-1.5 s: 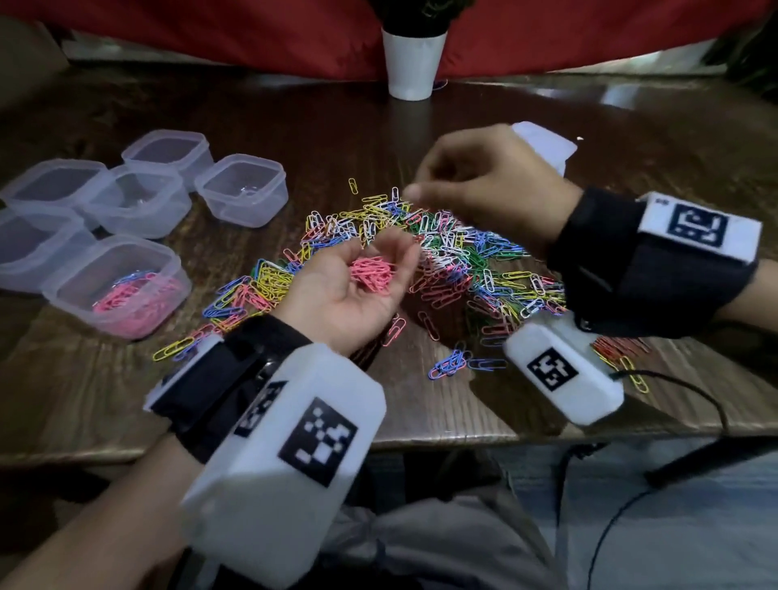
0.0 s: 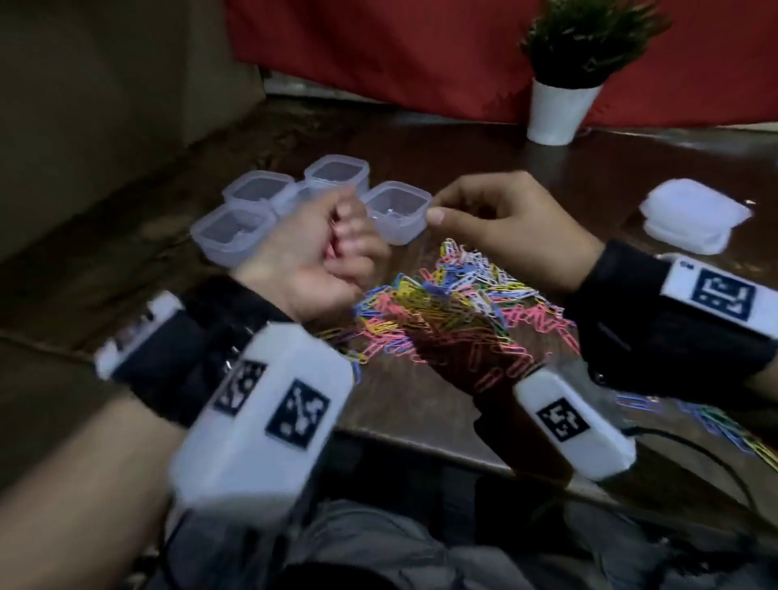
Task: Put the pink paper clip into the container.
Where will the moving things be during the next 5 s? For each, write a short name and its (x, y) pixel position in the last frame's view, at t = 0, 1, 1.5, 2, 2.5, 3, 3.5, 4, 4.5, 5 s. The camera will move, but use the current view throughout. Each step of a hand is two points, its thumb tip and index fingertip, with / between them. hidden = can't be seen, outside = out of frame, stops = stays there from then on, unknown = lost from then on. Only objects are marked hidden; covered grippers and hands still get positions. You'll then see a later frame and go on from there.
bunch of pink paper clips: (333, 243) (320, 274) stops
left hand: (367, 187)/(341, 212) (284, 276)/(274, 278) (305, 261)/(289, 261) (288, 274)/(281, 280) (362, 276)/(343, 277) (445, 372)/(445, 349) (437, 381)/(449, 364) (466, 307)/(477, 331) (496, 364)/(476, 343) (473, 328)/(451, 333)
right hand: (420, 210)/(422, 222) (466, 256)/(464, 263) (331, 255)/(317, 256) (376, 222)/(376, 226) (516, 296)/(512, 290) (511, 340)/(499, 329) (520, 369)/(519, 360) (484, 375)/(492, 356) (568, 319)/(588, 331) (494, 343)/(482, 336)

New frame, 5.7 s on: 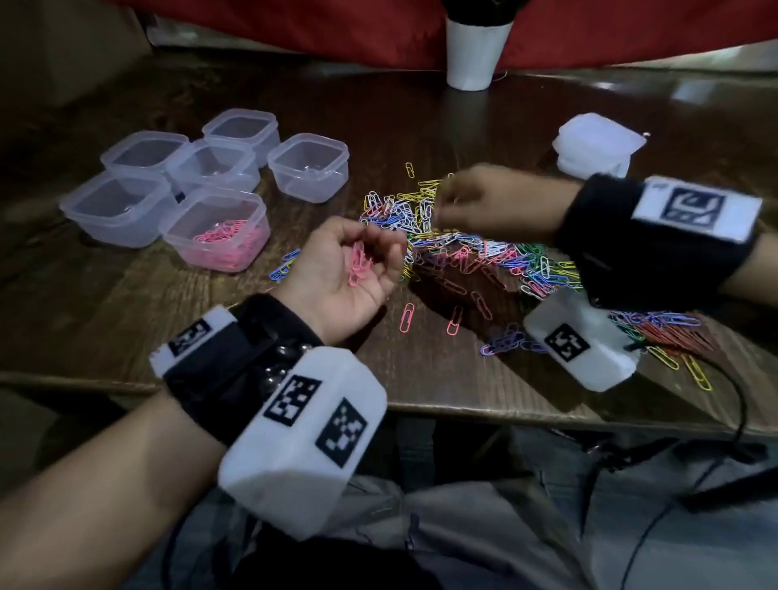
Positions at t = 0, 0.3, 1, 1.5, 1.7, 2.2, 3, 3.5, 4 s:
bunch of pink paper clips: (357, 264) (374, 261) (371, 259) (382, 258) hidden hidden hidden hidden hidden
yellow paper clip: hidden hidden (371, 278) (370, 266) (369, 254) (364, 241) hidden hidden hidden
left hand: (376, 225)/(380, 229) (387, 218)/(418, 210) (368, 235)/(396, 222) (364, 214)/(384, 236) (360, 224)/(395, 230) (356, 232)/(403, 223) (293, 223)/(271, 248) (354, 202)/(343, 238) (421, 310)/(396, 305)
right hand: (423, 218)/(430, 235) (368, 227)/(371, 234) (362, 285)/(371, 281) (368, 273)/(377, 281) (371, 253)/(374, 239) (365, 237)/(358, 238) (503, 263)/(502, 253) (457, 272)/(469, 278) (476, 289)/(497, 287)

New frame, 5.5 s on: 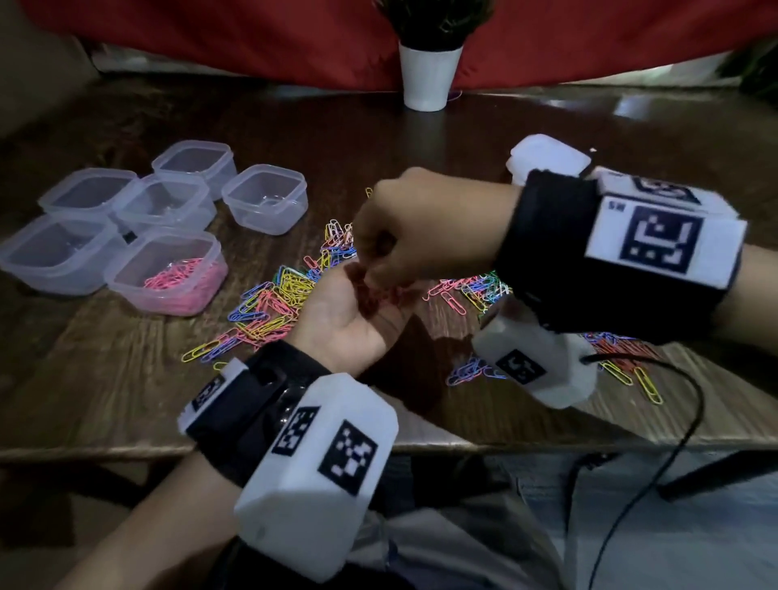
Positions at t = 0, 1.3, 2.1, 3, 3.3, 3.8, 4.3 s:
bunch of pink paper clips: (379, 293) (345, 307) (350, 294) (343, 303) (350, 307) (217, 327) (122, 360)
left hand: (398, 243)/(418, 236) (336, 267)/(361, 252) (338, 251)/(380, 231) (329, 264)/(363, 243) (333, 269)/(367, 249) (205, 247)/(207, 296) (113, 281)/(92, 328)
right hand: (360, 268)/(366, 268) (403, 241)/(410, 242) (449, 290)/(442, 285) (430, 290)/(449, 287) (393, 240)/(405, 257) (354, 245)/(358, 236) (319, 307)/(284, 272)

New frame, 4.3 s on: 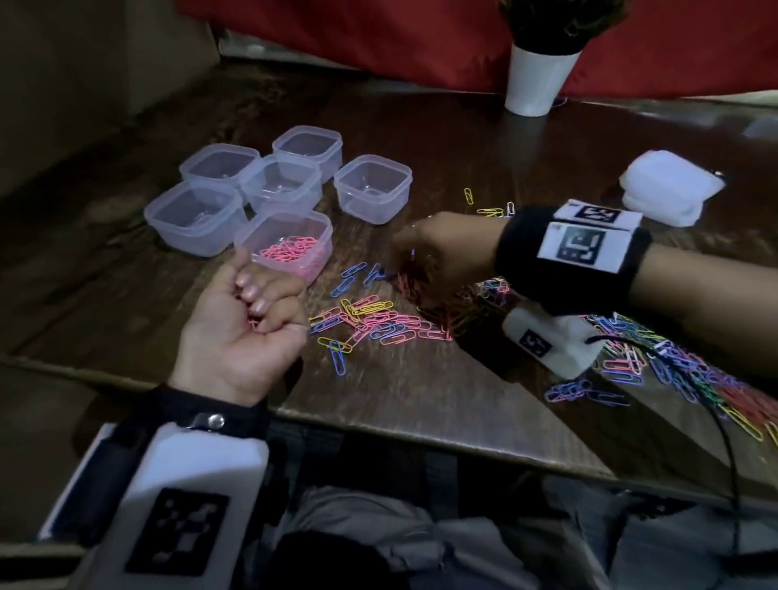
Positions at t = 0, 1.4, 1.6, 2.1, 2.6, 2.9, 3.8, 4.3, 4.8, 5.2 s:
bunch of pink paper clips: (254, 321) (280, 326) (282, 325) (298, 325) (346, 305) (302, 299) (414, 291) (404, 256) (451, 249) (442, 281)
bunch of pink paper clips: hidden hidden hidden hidden hidden hidden hidden hidden (488, 277) (502, 299)
left hand: (257, 248)/(234, 288) (284, 258)/(267, 296) (281, 260)/(267, 294) (296, 258)/(285, 297) (344, 257)/(355, 237) (315, 249)/(304, 262) (421, 344)/(406, 323) (427, 302)/(421, 295) (489, 287)/(469, 291) (474, 331)/(456, 319)
right hand: (416, 300)/(383, 261) (392, 289)/(383, 260) (394, 283)/(386, 270) (398, 272)/(400, 269) (336, 267)/(335, 260) (442, 221)/(446, 220) (468, 321)/(468, 320) (475, 290)/(471, 297) (510, 222)/(449, 256) (588, 256)/(611, 282)

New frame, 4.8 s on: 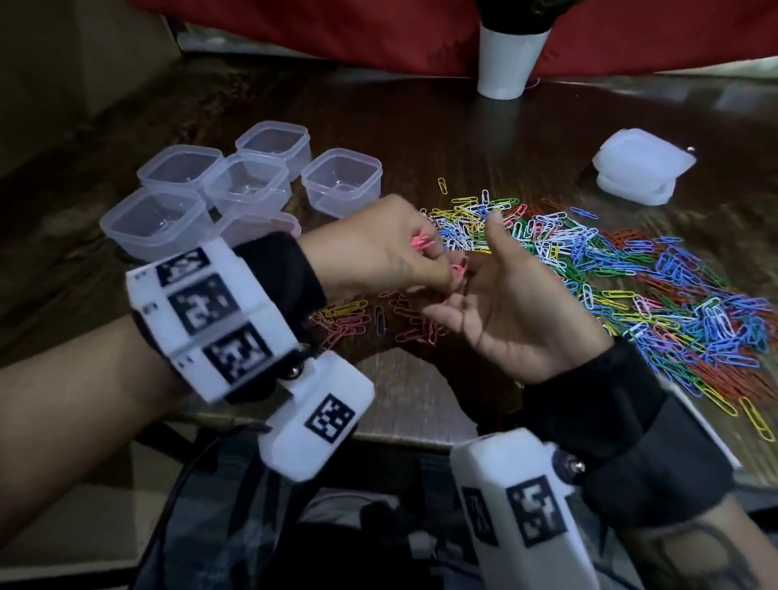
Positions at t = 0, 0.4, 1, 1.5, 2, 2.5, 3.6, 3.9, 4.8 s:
bunch of pink paper clips: (421, 243) (414, 277) (426, 245) (413, 294) (415, 287) (448, 289) (488, 253) (468, 229) (531, 265)
bunch of pink paper clips: (459, 270) (476, 292) (498, 322) (547, 314) (551, 315) (551, 313) (642, 319) (630, 317) (671, 329)
left hand: (461, 280)/(441, 286) (449, 326)/(431, 315) (462, 288)/(448, 292) (444, 329)/(406, 321) (433, 331)/(423, 325) (455, 288)/(431, 287) (497, 295)/(490, 287) (486, 276)/(485, 269) (537, 280)/(539, 277)
right hand: (479, 213)/(419, 251) (560, 243)/(582, 269) (518, 268)/(491, 280) (554, 270)/(560, 277) (560, 271)/(563, 280) (570, 268)/(560, 276) (660, 280)/(665, 279) (647, 278)/(647, 280) (664, 273)/(673, 276)

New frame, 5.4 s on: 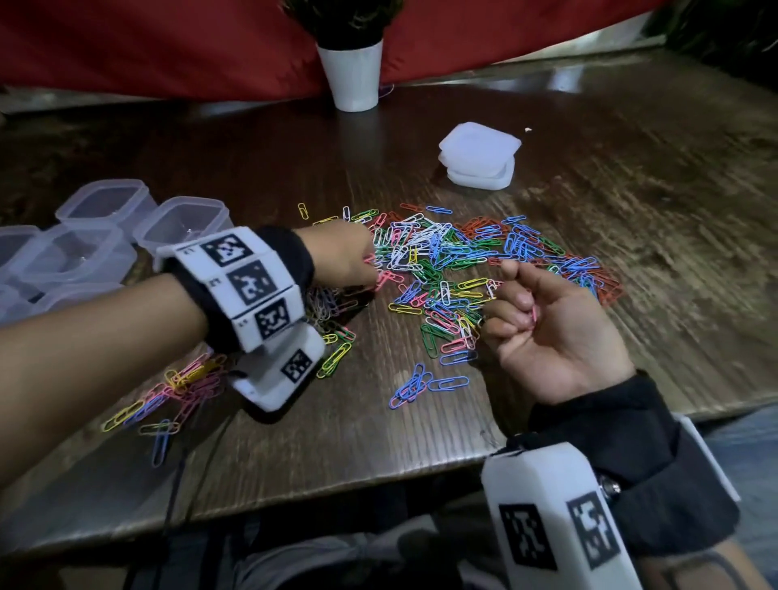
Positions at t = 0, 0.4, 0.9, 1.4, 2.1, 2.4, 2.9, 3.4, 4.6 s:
bunch of pink paper clips: (382, 258) (378, 247) (382, 255) (381, 253) (384, 246) (385, 243) (444, 230) (408, 253) (411, 265)
bunch of pink paper clips: (534, 316) (524, 313) (522, 316) (517, 317) (507, 312) (492, 315) (497, 306) (517, 305) (523, 298)
left hand: (378, 270)/(355, 277) (393, 263)/(382, 261) (395, 284)/(391, 276) (392, 293)/(390, 277) (384, 268)/(375, 269) (397, 254)/(373, 259) (504, 270)/(485, 276) (420, 295)/(422, 284) (421, 271)/(431, 263)
right hand: (516, 258)/(514, 263) (500, 258)/(502, 264) (498, 259)/(501, 263) (495, 260)/(495, 266) (485, 259)/(486, 265) (491, 265)/(482, 270) (510, 262)/(496, 263) (537, 261)/(517, 259) (542, 259)/(525, 253)

